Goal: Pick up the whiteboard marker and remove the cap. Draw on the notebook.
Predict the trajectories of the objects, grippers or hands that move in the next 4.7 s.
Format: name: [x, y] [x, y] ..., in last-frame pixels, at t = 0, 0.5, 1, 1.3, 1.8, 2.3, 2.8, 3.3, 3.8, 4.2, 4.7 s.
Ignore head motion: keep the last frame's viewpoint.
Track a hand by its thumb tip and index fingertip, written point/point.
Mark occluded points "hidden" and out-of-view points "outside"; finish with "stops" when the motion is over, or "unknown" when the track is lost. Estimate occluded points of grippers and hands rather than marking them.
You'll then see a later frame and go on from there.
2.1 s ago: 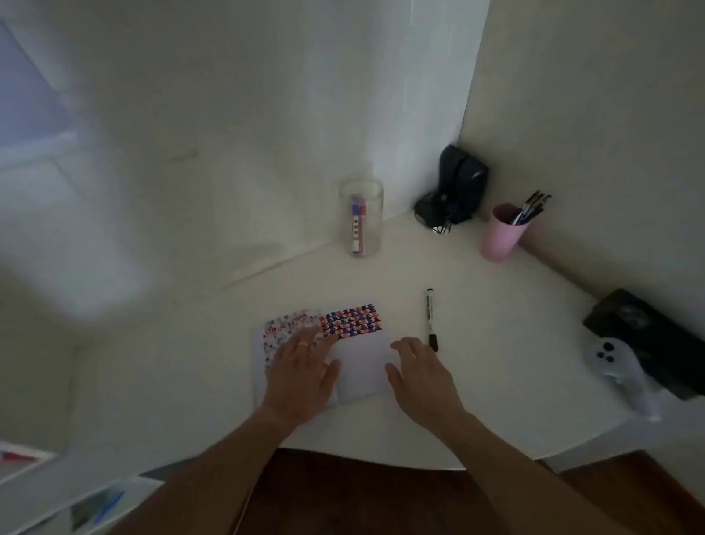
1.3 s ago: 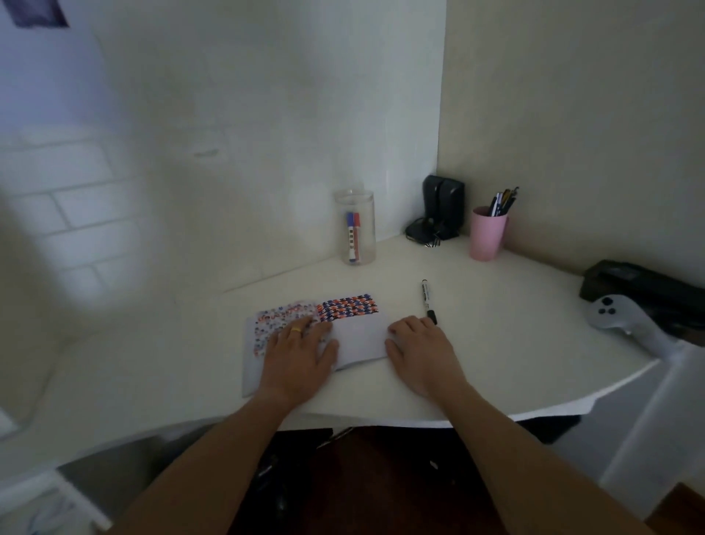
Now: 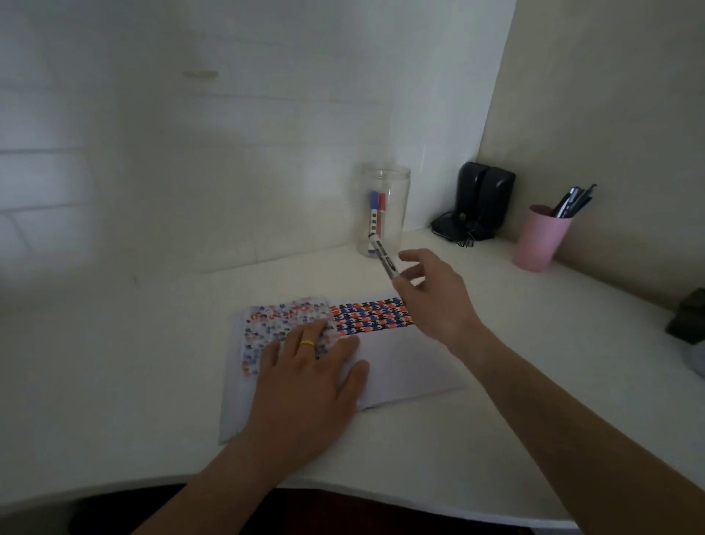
white whiteboard marker with black end: [388, 265] [366, 285] [391, 278] [395, 276] [441, 253] [407, 294] [396, 307] [395, 308] [394, 309] [392, 311] [406, 301]
black marker cap: hidden [372, 320] [343, 290] [345, 286] [309, 257] [325, 315] stops
left hand: [361, 363]/[354, 338] [330, 289]/[331, 303] [362, 299]/[357, 282] [355, 286]/[357, 286] [304, 248]/[301, 283] [332, 322]/[339, 311] [331, 325]/[341, 316] stops
right hand: [398, 276]/[399, 256] [366, 297]/[353, 289] [370, 278]/[371, 276] [371, 270]/[362, 281] [423, 248]/[411, 249] [368, 306]/[368, 306] [356, 321]/[356, 320] [357, 322]/[358, 321] [356, 322]/[356, 320] [355, 325]/[354, 322] [366, 316]/[364, 316]

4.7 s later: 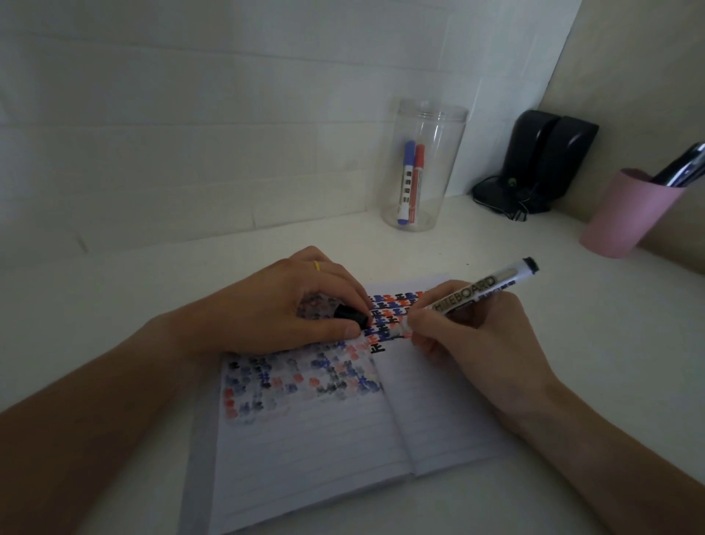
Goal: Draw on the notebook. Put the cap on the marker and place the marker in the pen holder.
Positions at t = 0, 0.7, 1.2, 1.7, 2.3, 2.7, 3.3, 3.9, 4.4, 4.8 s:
white whiteboard marker with black end: [465, 297] [472, 276] [452, 268] [433, 272] [440, 275] [403, 313] [410, 310] [463, 120] [440, 149] [436, 177]
black marker cap: [351, 317] [344, 248] [348, 251] [363, 249] [372, 256] [360, 248] [449, 246] outside [472, 64] [447, 123]
left hand: [360, 328]/[373, 315] [346, 264]/[351, 246] [346, 270]/[348, 247] [357, 268]/[366, 244] [363, 251]/[375, 272] [355, 243]/[375, 232] [347, 263]/[349, 263] stops
right hand: [411, 318]/[409, 320] [453, 271]/[447, 265] [463, 266]/[444, 260] [446, 273]/[427, 263] [453, 274]/[431, 267] [404, 319]/[406, 313] [420, 292]/[430, 244] [466, 118]/[511, 67] [458, 93]/[454, 92] [468, 86]/[461, 92]

